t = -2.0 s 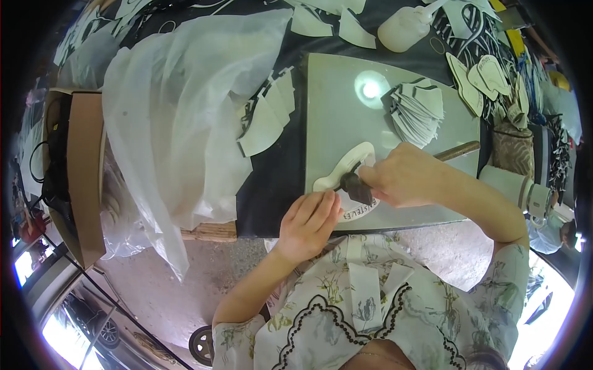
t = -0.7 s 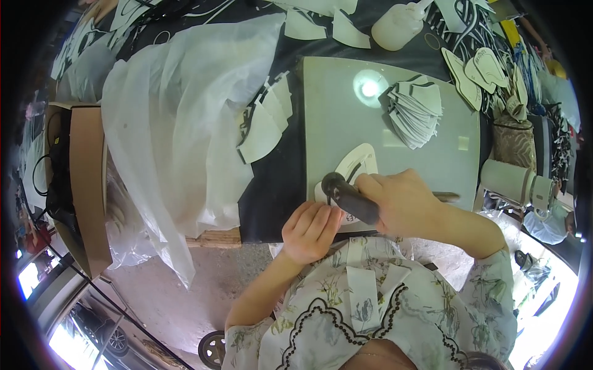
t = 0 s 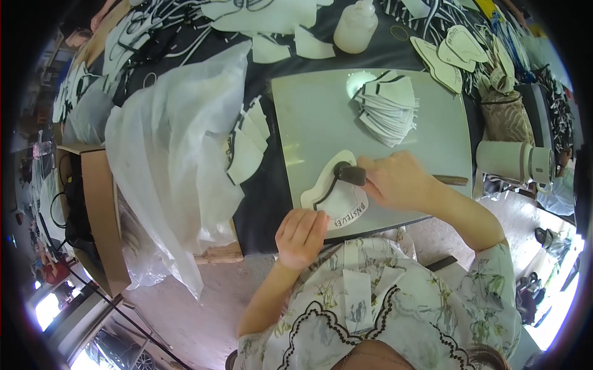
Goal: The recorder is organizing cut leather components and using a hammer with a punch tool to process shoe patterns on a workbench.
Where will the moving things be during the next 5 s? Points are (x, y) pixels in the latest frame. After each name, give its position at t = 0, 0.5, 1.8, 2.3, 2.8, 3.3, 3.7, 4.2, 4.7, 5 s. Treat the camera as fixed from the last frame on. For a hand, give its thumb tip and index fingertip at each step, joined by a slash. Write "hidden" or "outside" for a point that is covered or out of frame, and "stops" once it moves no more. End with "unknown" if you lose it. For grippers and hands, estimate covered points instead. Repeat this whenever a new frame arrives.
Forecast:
hammer with wooden handle: (372, 176) (381, 169) (376, 167) (375, 166) (382, 164) (377, 161) (376, 160) (376, 160) (383, 158) (397, 162)
cream shoe pattern template with lettering: (337, 193) (337, 193) (346, 170) (364, 163) stops
white leather piece with black trim: (338, 198) (335, 191) (333, 175) (333, 177) (336, 175) (351, 166) (348, 166) (350, 166) (285, 158) (247, 154)
left hand: (325, 218)/(322, 213) (325, 206)/(303, 182) (329, 196)/(313, 183) (316, 187)/(307, 178) (329, 184)/(315, 168) (350, 168)/(337, 160) (343, 166)/(333, 163) (342, 169)/(332, 172) (236, 162)/(237, 170) (257, 163)/(230, 144)
right hand: (360, 179)/(370, 167) (366, 170)/(366, 168) (362, 166)/(360, 164) (362, 166)/(360, 165) (367, 168)/(369, 163) (365, 164)/(371, 158) (365, 163)/(367, 157) (365, 162)/(368, 159) (368, 160)/(370, 156) (380, 162)/(381, 160)

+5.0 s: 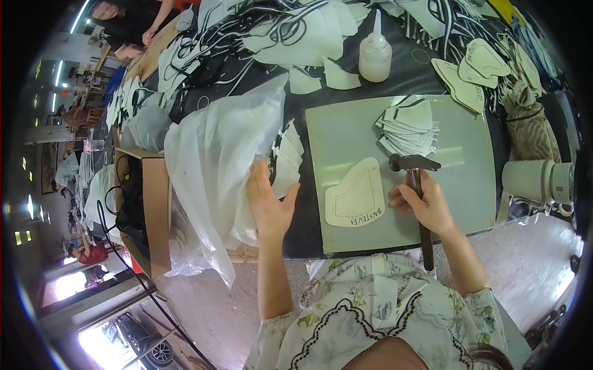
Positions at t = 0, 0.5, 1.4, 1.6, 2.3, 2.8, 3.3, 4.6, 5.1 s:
hammer with wooden handle: (416, 185) (421, 188) (417, 187) (397, 189) (391, 193) (383, 192) (384, 194) (392, 189) (395, 187)
white leather piece with black trim: (283, 174) (285, 167) (289, 155) stops
white leather piece with black trim: hidden hidden (342, 183) (354, 194) (357, 198) (353, 200) (355, 200) (362, 204) (368, 203)
left hand: (292, 182)/(268, 164) (320, 142)/(312, 127) (339, 192)/(330, 167) (350, 206)/(346, 178) (352, 206)/(347, 181) (338, 203)/(330, 186) (338, 203)/(330, 190) (357, 228)/(353, 207) (362, 197)/(358, 181)
right hand: (400, 185)/(402, 183) (408, 185)/(406, 184) (401, 185)/(400, 186) (386, 188)/(383, 187) (378, 193)/(377, 189) (373, 193)/(374, 192) (374, 193)/(376, 195) (379, 195)/(394, 187) (386, 192)/(402, 185)

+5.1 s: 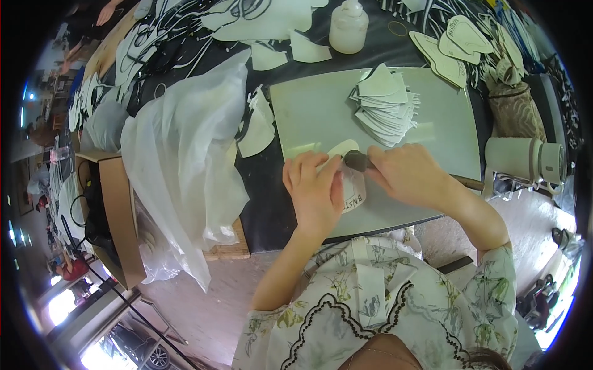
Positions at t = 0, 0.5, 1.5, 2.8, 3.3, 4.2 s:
left hand: (340, 177)/(335, 160) (337, 173)/(333, 163) (335, 176)/(340, 166) (332, 187)/(334, 176) (337, 191)/(335, 176) (332, 190)/(332, 181)
right hand: (366, 171)/(383, 163) (368, 171)/(383, 162) (366, 170)/(379, 157) (362, 173)/(381, 164) (355, 176)/(372, 164) (361, 173)/(378, 164)

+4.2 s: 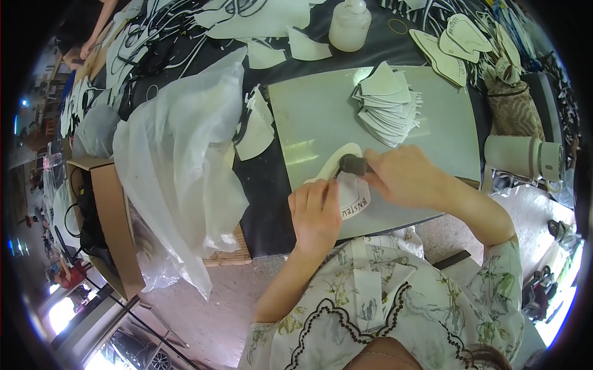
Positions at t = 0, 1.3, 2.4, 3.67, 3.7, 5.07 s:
hammer with wooden handle: (374, 168) (378, 166) (379, 168) (370, 180) (370, 180) (352, 190)
white leather piece with black trim: (347, 189) (352, 186) (348, 188) (345, 195) (345, 195) (336, 200)
left hand: (334, 191)/(335, 183) (341, 192)/(339, 175) (334, 199)/(334, 184) (331, 204)/(330, 188) (331, 204)/(330, 189) (308, 210)/(305, 206)
right hand: (364, 174)/(381, 165) (366, 173)/(385, 164) (364, 175)/(383, 167) (364, 189)/(375, 175) (364, 189)/(375, 175) (348, 205)/(355, 187)

